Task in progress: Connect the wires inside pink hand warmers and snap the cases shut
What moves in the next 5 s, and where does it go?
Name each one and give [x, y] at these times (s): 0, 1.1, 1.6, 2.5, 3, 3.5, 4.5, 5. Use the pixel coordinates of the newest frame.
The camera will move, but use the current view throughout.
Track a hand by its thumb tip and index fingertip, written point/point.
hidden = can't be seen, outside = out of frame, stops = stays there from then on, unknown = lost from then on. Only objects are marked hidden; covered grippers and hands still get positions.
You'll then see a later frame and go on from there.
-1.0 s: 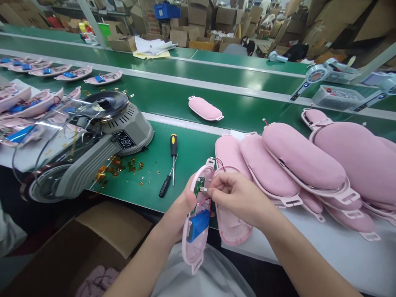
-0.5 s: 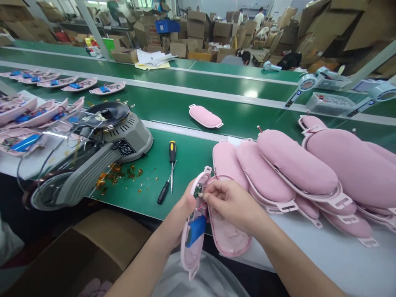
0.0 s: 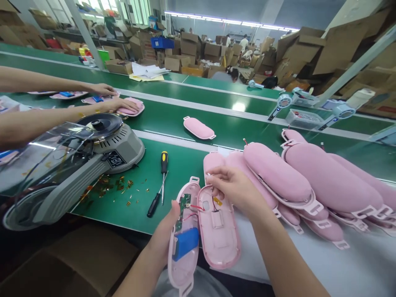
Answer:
pink hand warmer: [202, 231] [204, 237] [201, 231] [202, 226] [200, 226] [197, 228] [191, 228] [190, 240]
right hand: [208, 179]/[203, 175] [209, 215]/[212, 224] [223, 211]/[227, 197] [216, 240]/[216, 216] [212, 238]/[218, 209] [205, 235]/[209, 209] [192, 245]/[194, 214] unknown

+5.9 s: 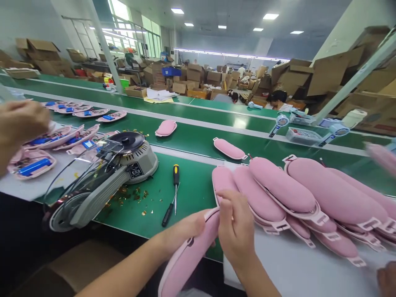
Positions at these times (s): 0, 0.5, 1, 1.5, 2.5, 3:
pink hand warmer: [189, 254] [232, 282] [232, 237] [231, 232] [216, 189] [203, 142]
left hand: [207, 218]/[230, 226] [274, 247]/[285, 265] [223, 226]/[225, 215] [220, 220]/[225, 212] [178, 194]/[178, 182] [172, 192]/[171, 202]
right hand: [223, 201]/[211, 211] [276, 235]/[256, 243] [249, 239]/[246, 226] [239, 223]/[238, 215] [227, 183]/[224, 179] [192, 138]/[196, 136]

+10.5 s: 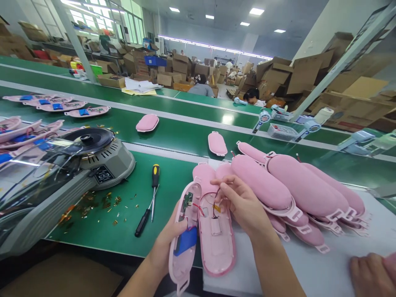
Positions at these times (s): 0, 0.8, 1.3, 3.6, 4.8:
right hand: [220, 185]/[219, 188] [205, 213]/[203, 222] [206, 210]/[208, 218] [212, 255]/[218, 228] [208, 238]/[209, 216]

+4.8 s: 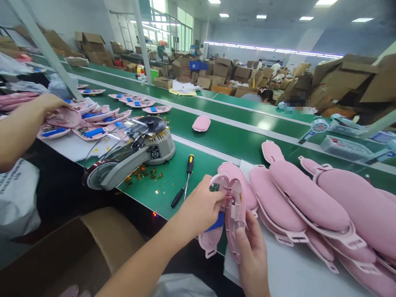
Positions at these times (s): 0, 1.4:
left hand: [220, 197]/[224, 204] [215, 185]/[227, 179]
right hand: [236, 225]/[238, 208] [234, 219]/[232, 202]

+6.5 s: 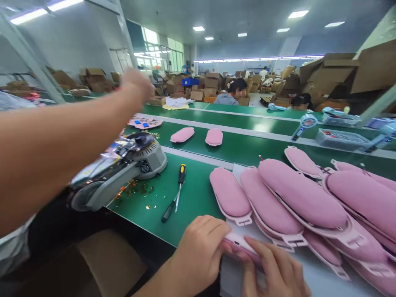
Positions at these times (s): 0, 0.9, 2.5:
pink hand warmer: [238, 245] [232, 252] [230, 106]
left hand: [226, 241]/[236, 238] [224, 250]/[229, 240] unknown
right hand: [245, 251]/[247, 241] [244, 260]/[241, 246] [238, 100]/[241, 103]

